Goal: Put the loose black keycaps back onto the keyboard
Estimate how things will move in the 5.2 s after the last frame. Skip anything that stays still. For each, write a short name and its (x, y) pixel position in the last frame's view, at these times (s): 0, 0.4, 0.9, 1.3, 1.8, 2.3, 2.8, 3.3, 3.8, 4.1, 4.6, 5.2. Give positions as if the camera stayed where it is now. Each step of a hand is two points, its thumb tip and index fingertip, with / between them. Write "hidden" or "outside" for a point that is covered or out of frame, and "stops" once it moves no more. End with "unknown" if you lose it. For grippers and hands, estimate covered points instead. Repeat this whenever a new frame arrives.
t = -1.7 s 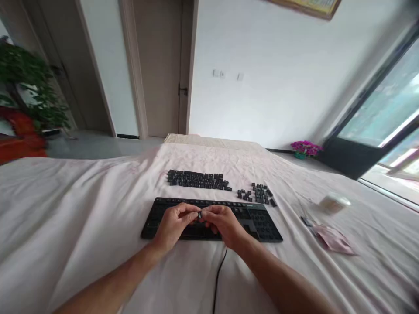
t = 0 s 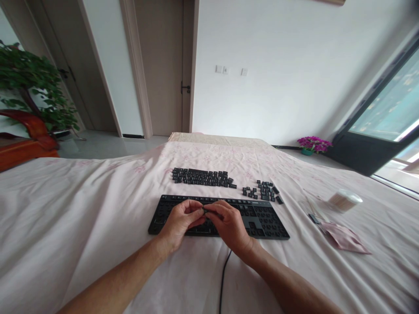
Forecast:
small black keycap: (205, 211) (206, 212) (205, 212) (218, 210) (252, 207) (250, 208) (251, 208) (250, 208) (251, 207) (251, 208) hidden hidden
left hand: (204, 210)/(201, 207) (205, 212)/(202, 208) (205, 212)/(201, 210) (203, 207)/(201, 205) (168, 192)/(166, 190) stops
right hand: (209, 213)/(203, 208) (209, 212)/(202, 208) (209, 215)/(202, 208) (221, 212)/(218, 207) (256, 207)/(252, 204) (253, 208)/(250, 204) (253, 207)/(250, 206) (252, 207)/(252, 212) (252, 209)/(250, 208) (253, 210)/(250, 207) (255, 210)/(251, 209) (257, 208)/(253, 206)

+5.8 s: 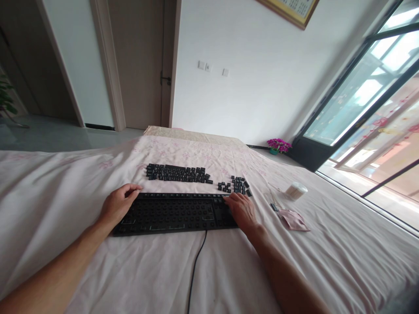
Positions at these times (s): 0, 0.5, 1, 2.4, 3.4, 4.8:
small black keycap: (220, 184) (220, 184) (220, 184) (220, 183) (217, 203) (216, 202)
right hand: (226, 201)/(223, 200) (227, 204)/(223, 202) (230, 209)/(223, 202) (220, 183)/(219, 183) (218, 205)/(215, 204) (218, 205)/(218, 208)

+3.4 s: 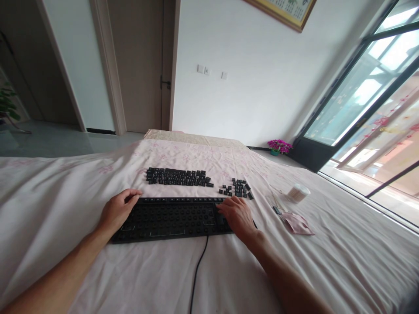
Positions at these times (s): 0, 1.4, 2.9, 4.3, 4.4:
small black keycap: (225, 187) (225, 187) (225, 185) (221, 204) (222, 207)
right hand: (219, 209)/(216, 208) (219, 209)/(219, 213) (226, 185)/(226, 184) (223, 203)/(220, 202) (224, 208)/(221, 207)

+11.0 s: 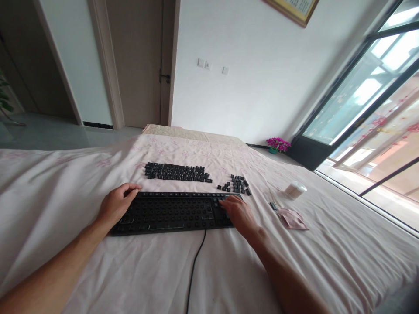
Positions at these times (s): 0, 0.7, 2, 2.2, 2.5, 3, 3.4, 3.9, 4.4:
small black keycap: (228, 183) (228, 183) (228, 182) (228, 181) (230, 183) (229, 204) stops
right hand: (224, 204)/(219, 206) (228, 213)/(218, 206) (231, 183)/(230, 184) (231, 182)/(230, 184) (232, 185)/(230, 184) (230, 207)/(228, 207) (228, 207)/(225, 207) (228, 204)/(226, 205) (230, 204)/(230, 209)

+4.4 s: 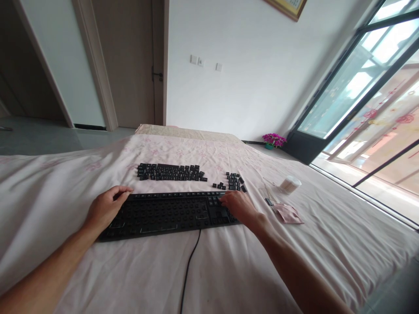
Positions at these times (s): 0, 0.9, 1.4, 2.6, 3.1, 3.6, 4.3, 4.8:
small black keycap: (221, 184) (221, 184) (221, 184) (221, 184) (221, 180) (221, 206) (221, 207) (219, 211)
right hand: (225, 202)/(224, 207) (224, 203)/(220, 204) (222, 203)/(222, 208) (225, 180)/(224, 183) (224, 179)/(222, 179) (224, 206)/(219, 206) (222, 208)/(218, 208) (221, 214)/(218, 215)

